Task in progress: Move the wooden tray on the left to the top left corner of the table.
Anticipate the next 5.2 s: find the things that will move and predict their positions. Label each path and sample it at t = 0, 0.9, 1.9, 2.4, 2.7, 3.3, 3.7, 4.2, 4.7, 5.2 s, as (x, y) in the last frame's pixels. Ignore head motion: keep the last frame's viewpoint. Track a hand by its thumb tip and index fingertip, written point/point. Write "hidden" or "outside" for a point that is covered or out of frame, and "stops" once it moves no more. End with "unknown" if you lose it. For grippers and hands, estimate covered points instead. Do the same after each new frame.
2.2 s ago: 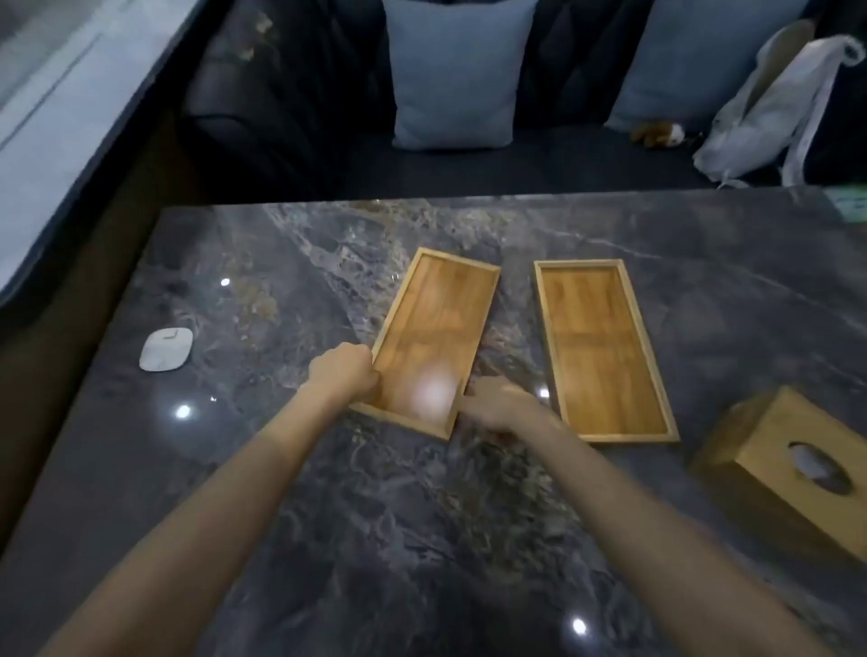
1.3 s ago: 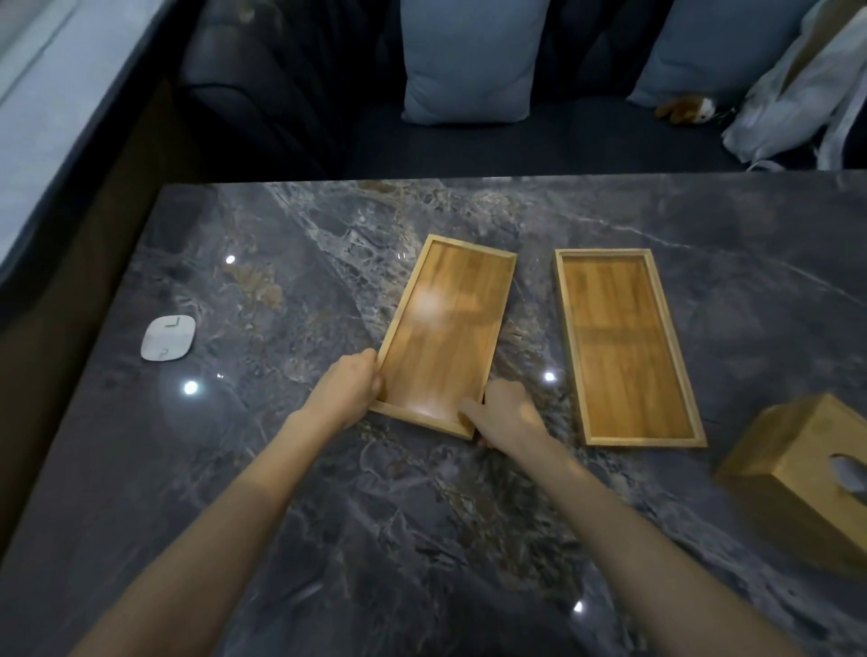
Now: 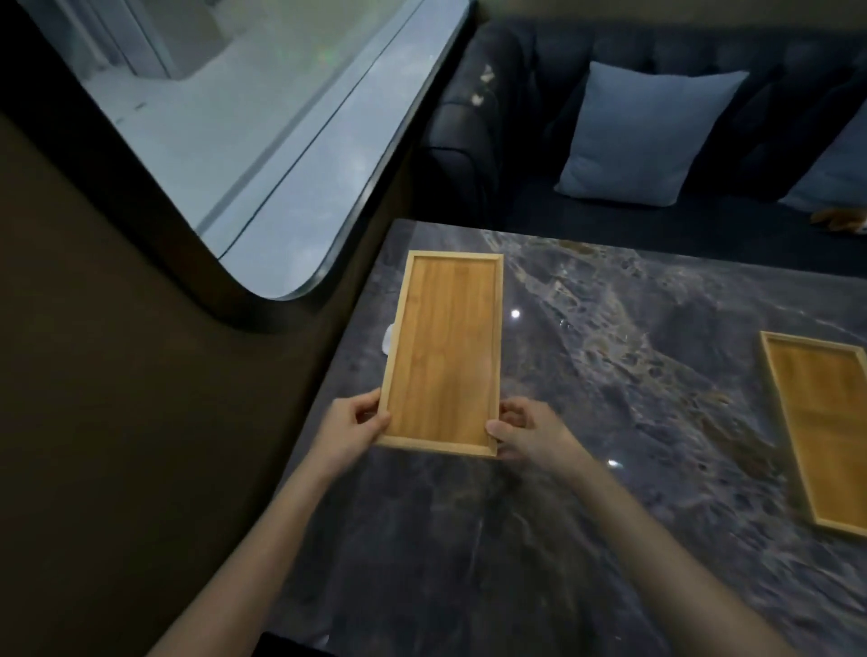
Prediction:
rectangular wooden tray: (447, 350) (377, 379) (373, 382) (375, 382) (373, 380) (380, 376) stops
left hand: (390, 410)/(385, 382) (314, 425)/(319, 409) (305, 428)/(304, 408) (302, 427)/(302, 405) (302, 428)/(303, 403) (307, 424)/(310, 397) (309, 422)/(311, 396) (313, 421)/(315, 397) (312, 424)/(314, 399) (304, 423)/(308, 399)
right hand: (489, 424)/(488, 416) (401, 442)/(406, 436) (406, 448)/(378, 443) (408, 451)/(396, 441) (401, 437)/(397, 424) (404, 435)/(397, 419) (407, 430)/(400, 417) (405, 428)/(400, 416) (404, 429)/(392, 419) (400, 432)/(392, 424)

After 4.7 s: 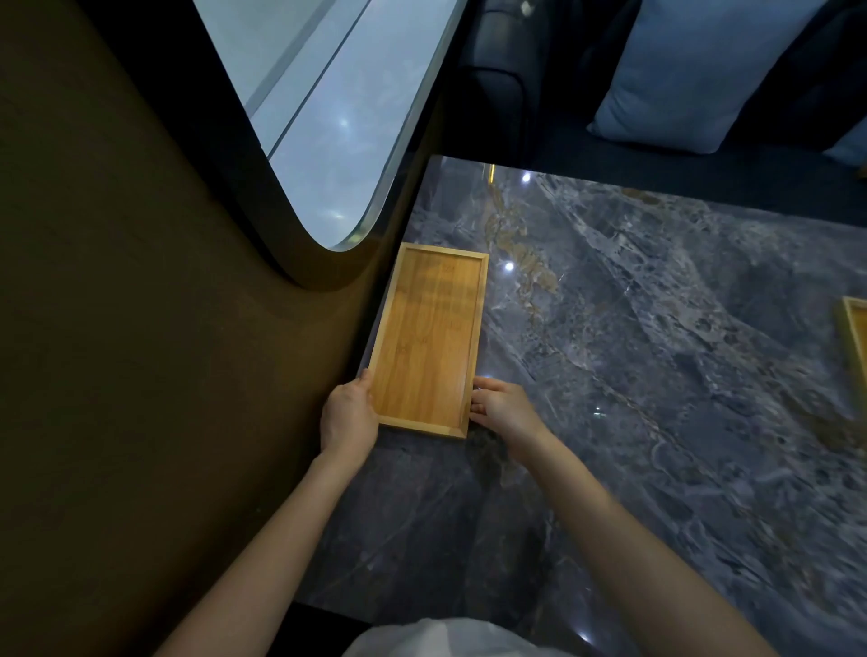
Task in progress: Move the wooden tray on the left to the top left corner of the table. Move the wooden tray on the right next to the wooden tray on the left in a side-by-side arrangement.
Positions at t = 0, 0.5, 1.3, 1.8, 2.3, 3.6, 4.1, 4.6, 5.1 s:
rectangular wooden tray: (858, 339) (858, 339) (858, 339) (858, 339) (858, 339) outside outside (716, 383) (568, 365)
left hand: (364, 393)/(362, 365) (356, 393)/(356, 365) (385, 390)/(374, 373) (625, 368)/(603, 378) outside/(859, 425) outside (841, 416)/(839, 398) (620, 411)/(621, 405) (504, 399)/(508, 388)
right hand: (474, 402)/(455, 389) (469, 405)/(454, 394) (479, 392)/(469, 385) (731, 382)/(713, 387) outside outside outside (733, 435)/(715, 413) (605, 418)/(589, 408)

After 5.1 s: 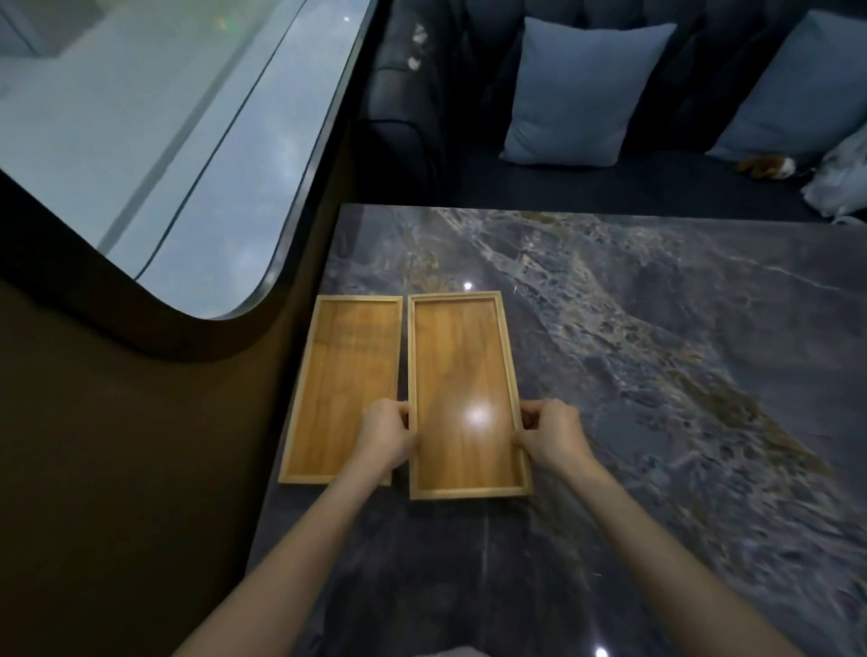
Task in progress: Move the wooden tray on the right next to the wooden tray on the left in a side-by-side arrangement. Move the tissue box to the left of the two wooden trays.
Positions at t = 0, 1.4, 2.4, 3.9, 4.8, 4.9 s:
left hand: (422, 431)/(426, 420) (393, 439)/(389, 406) (384, 448)/(386, 406) outside outside outside
right hand: (518, 433)/(504, 425) (491, 425)/(487, 403) (488, 429)/(487, 407) outside outside outside

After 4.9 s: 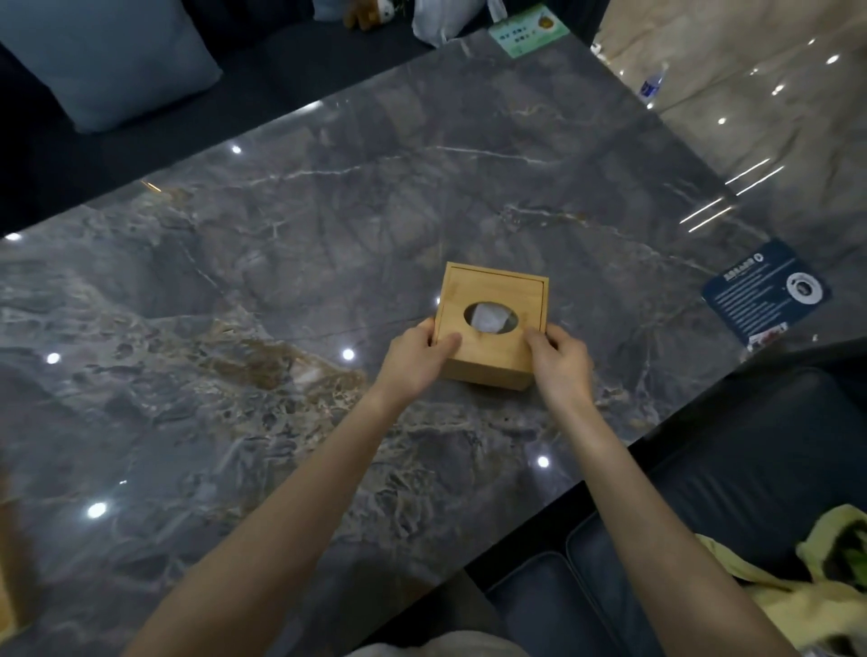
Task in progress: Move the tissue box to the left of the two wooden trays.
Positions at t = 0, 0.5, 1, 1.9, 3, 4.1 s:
wooden tissue box: (490, 324) (318, 323) outside outside outside outside
left hand: (457, 330)/(459, 331) (275, 332)/(292, 340) outside outside outside outside
right hand: (533, 325)/(516, 332) (363, 305)/(360, 323) outside outside outside outside

